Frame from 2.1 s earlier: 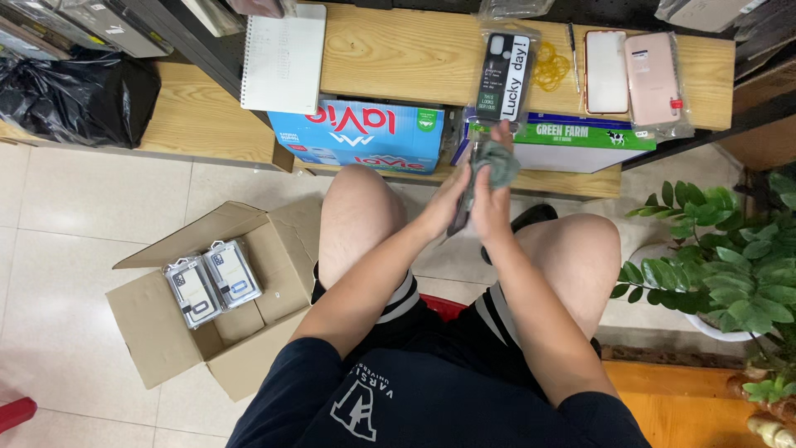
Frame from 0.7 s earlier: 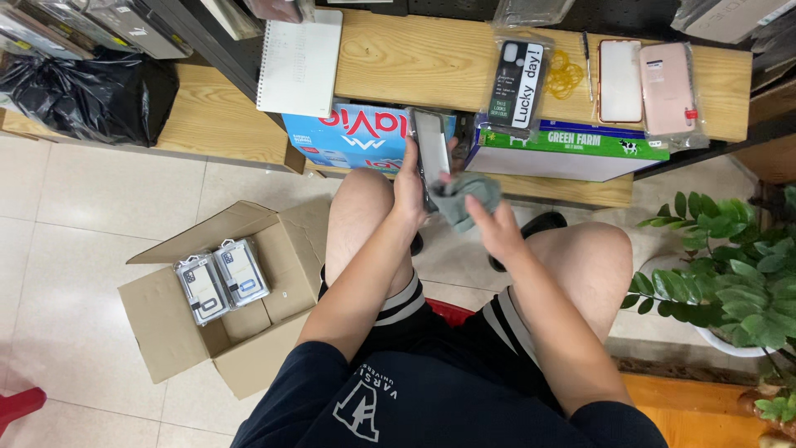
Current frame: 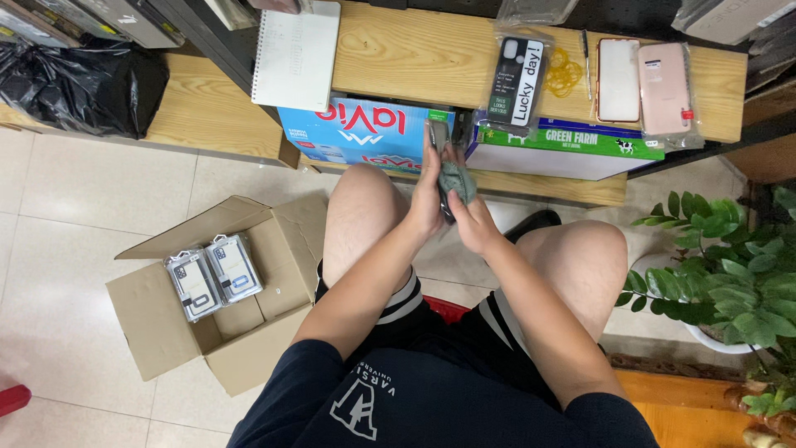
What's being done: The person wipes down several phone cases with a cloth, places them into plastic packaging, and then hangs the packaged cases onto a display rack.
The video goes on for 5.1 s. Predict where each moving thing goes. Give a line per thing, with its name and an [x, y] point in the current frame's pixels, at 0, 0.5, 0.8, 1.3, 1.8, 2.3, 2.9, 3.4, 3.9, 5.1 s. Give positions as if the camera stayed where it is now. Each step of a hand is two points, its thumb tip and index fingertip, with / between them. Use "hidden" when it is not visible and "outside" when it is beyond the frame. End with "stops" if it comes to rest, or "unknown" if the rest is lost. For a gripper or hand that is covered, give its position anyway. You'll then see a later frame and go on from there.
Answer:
gray-green cloth: [456, 182] [506, 178] [490, 172] [471, 181] [476, 187] [506, 163] [485, 172] [438, 205] [516, 163] [468, 180]
bagged clear phone case with black rim: [440, 168] [421, 140] [451, 159] [453, 180] [464, 171] [477, 197] [459, 193] [455, 150] [470, 201] [456, 165]
left hand: [435, 145]/[427, 119] [391, 121]/[385, 120] [445, 142]/[398, 117] [456, 150]/[456, 118] [460, 158]/[461, 127] [484, 179]/[494, 148] [468, 164]/[486, 147] [433, 139]/[455, 145] [472, 183]/[481, 190] [459, 141]/[470, 119]
right hand: [451, 185]/[449, 153] [540, 166]/[523, 141] [490, 181]/[477, 164] [465, 188]/[459, 165] [471, 190]/[476, 160] [497, 167]/[510, 139] [482, 172]/[496, 133] [421, 214]/[425, 175] [510, 167]/[536, 124] [460, 187]/[466, 145]

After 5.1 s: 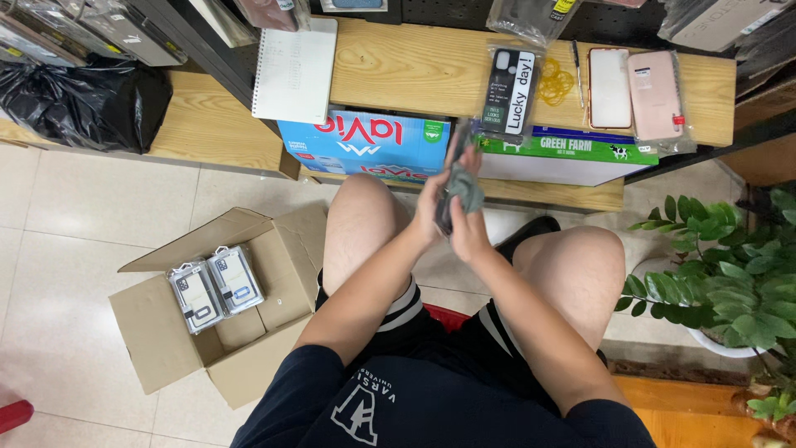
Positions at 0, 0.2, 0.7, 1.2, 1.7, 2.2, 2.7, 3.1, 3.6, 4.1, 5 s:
gray-green cloth: [464, 189] [434, 215] [503, 174] [434, 212] [529, 161] [425, 211] [441, 204] [451, 201] [528, 169] [520, 168] [478, 185]
bagged clear phone case with black rim: [453, 174] [433, 156] [473, 203] [430, 152] [485, 204] [431, 157] [455, 161] [458, 162] [479, 202] [471, 206] [464, 195]
left hand: [454, 151]/[465, 129] [420, 116]/[437, 123] [480, 179]/[494, 180] [411, 124]/[424, 126] [492, 201]/[503, 165] [411, 138]/[451, 134] [405, 131]/[462, 132] [421, 137]/[460, 140] [456, 160]/[468, 149] [473, 185]/[485, 156] [473, 218]/[483, 196]
right hand: [456, 196]/[461, 155] [426, 222]/[423, 185] [502, 178]/[516, 142] [428, 220]/[429, 181] [523, 165]/[505, 157] [400, 252]/[404, 192] [441, 213]/[407, 204] [454, 214]/[422, 201] [500, 167]/[517, 158] [502, 171]/[506, 158] [466, 191]/[484, 153]

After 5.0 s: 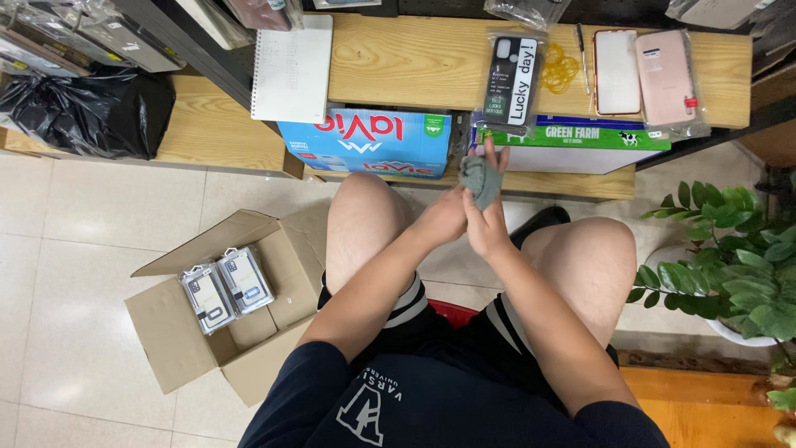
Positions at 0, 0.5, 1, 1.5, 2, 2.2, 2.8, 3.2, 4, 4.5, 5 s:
gray-green cloth: [480, 179] [473, 176] [519, 147] [502, 167] [485, 166] [482, 166] [462, 185] [490, 159] [484, 169] [484, 228] [424, 68]
bagged clear phone case with black rim: [468, 189] [481, 193] [498, 198] [457, 179] [465, 191] [457, 189] [466, 189] [472, 190] [468, 189] [439, 177] [427, 166]
left hand: [477, 212]/[488, 189] [473, 210]/[486, 184] [481, 221]/[509, 181] [464, 158]/[428, 130] [474, 199]/[475, 131] [473, 188]/[480, 130] [470, 196]/[474, 192] [465, 206]/[477, 176] [457, 205]/[459, 203] [449, 166]/[444, 151] [436, 149]/[423, 142]
right hand: [468, 185]/[485, 146] [460, 184]/[485, 144] [521, 135]/[523, 126] [517, 157]/[507, 140] [474, 176]/[470, 160] [474, 176]/[474, 158] [456, 186]/[453, 152] [483, 168]/[481, 150] [475, 169]/[483, 141] [448, 187]/[487, 188] [491, 82]/[491, 82]

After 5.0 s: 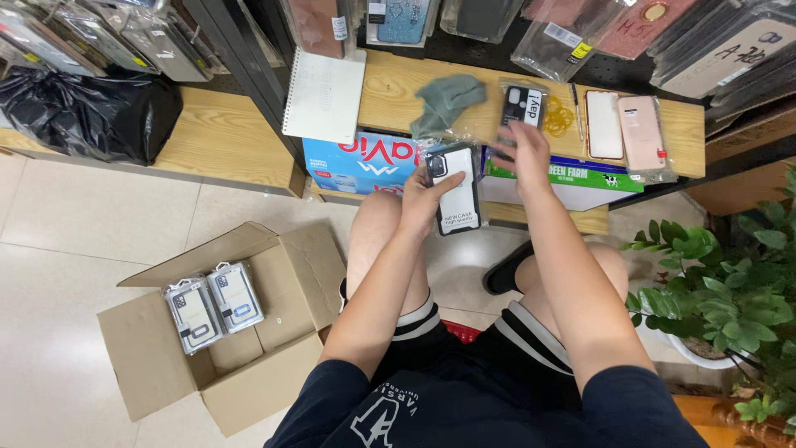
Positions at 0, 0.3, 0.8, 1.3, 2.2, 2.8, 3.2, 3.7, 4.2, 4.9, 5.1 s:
bagged clear phone case with black rim: [454, 188] [464, 199] [472, 189] [469, 182] [446, 173] hidden hidden hidden hidden hidden hidden
bagged black "Lucky day!" phone case bundle: [521, 116] [521, 116] [521, 122] [517, 146] [543, 167] [483, 179] [480, 179] [504, 205] [489, 199] [482, 198] [483, 198]
left hand: [466, 173]/[451, 166] [478, 174]/[465, 171] [466, 189]/[456, 171] [462, 173]/[449, 159] [432, 168]/[424, 154] [449, 166]/[453, 157] [470, 176]/[453, 159] [501, 204]/[482, 162] [502, 201]/[474, 170] [490, 185]/[478, 173] [493, 187]/[473, 171]
right hand: [514, 120]/[510, 121] [552, 173]/[556, 175] [525, 147]/[536, 158] [515, 174]/[527, 177] [537, 214]/[555, 207] [496, 221]/[503, 208] [519, 210]/[516, 196] [497, 217]/[516, 204] [478, 244]/[492, 202] [475, 254]/[486, 208] [476, 249]/[488, 208]

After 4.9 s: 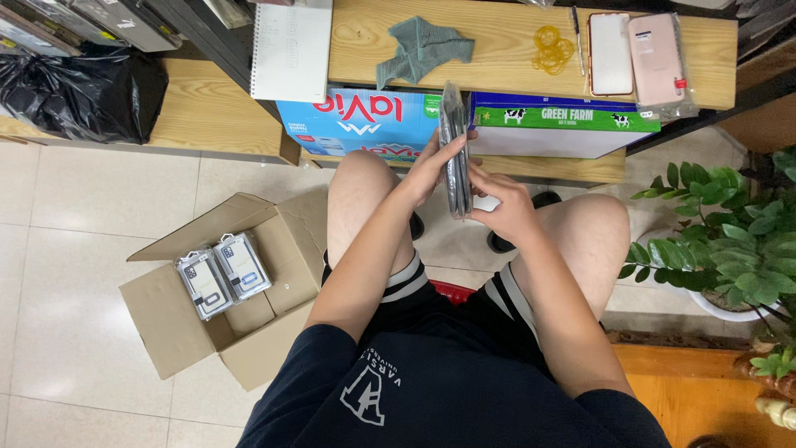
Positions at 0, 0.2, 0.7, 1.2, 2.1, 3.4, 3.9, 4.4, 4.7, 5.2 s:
bagged black "Lucky day!" phone case bundle: [455, 152] [457, 151] [456, 150] [482, 155] [458, 131] [457, 131] [456, 140] [470, 137] [482, 149] [499, 199]
yellow rubber band: hidden hidden hidden hidden hidden [577, 90] [535, 165] [551, 161] [553, 176] [508, 184]
left hand: [463, 137]/[458, 124] [468, 138]/[454, 122] [479, 150]/[448, 120] [479, 151]/[446, 114] [461, 123]/[449, 118] [456, 129]/[446, 118] [460, 137]/[446, 132] [469, 153]/[456, 141] [474, 162]/[472, 145] [475, 219]/[501, 192]
right hand: [457, 213]/[464, 163] [458, 208]/[467, 162] [456, 218]/[467, 164] [479, 186]/[491, 164] [555, 86]/[562, 77] [581, 84]/[590, 81] [538, 168]/[544, 166] [564, 158]/[558, 138] [539, 168]/[569, 141] [496, 219]/[508, 169]

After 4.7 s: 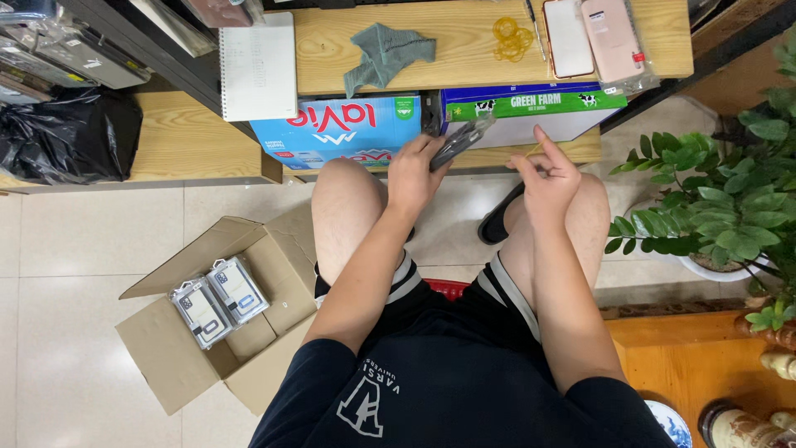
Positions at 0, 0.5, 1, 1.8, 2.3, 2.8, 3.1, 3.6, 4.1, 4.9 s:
bagged black "Lucky day!" phone case bundle: [455, 144] [478, 191] [474, 193] [489, 174] [460, 153] [456, 151] [454, 151] [472, 147] [508, 130] [452, 157]
yellow rubber band: [527, 162] [486, 175] [480, 187] [491, 172] [461, 155] [458, 153] [457, 153] [458, 149] [506, 136] [455, 162]
left hand: [449, 158]/[445, 141] [458, 213]/[479, 184] [458, 210]/[478, 182] [468, 192]/[452, 187] [455, 159]/[420, 162] [454, 155]/[424, 155] [451, 155]/[421, 155] [418, 127]/[420, 162] [375, 120]/[396, 131] [462, 165]/[458, 138]
right hand: [513, 156]/[537, 126] [479, 210]/[483, 160] [471, 215]/[469, 172] [489, 206]/[512, 145] [490, 174]/[497, 174] [520, 148]/[510, 162] [482, 174]/[483, 158] [473, 172]/[483, 157] [500, 158]/[513, 147] [481, 167]/[467, 164]

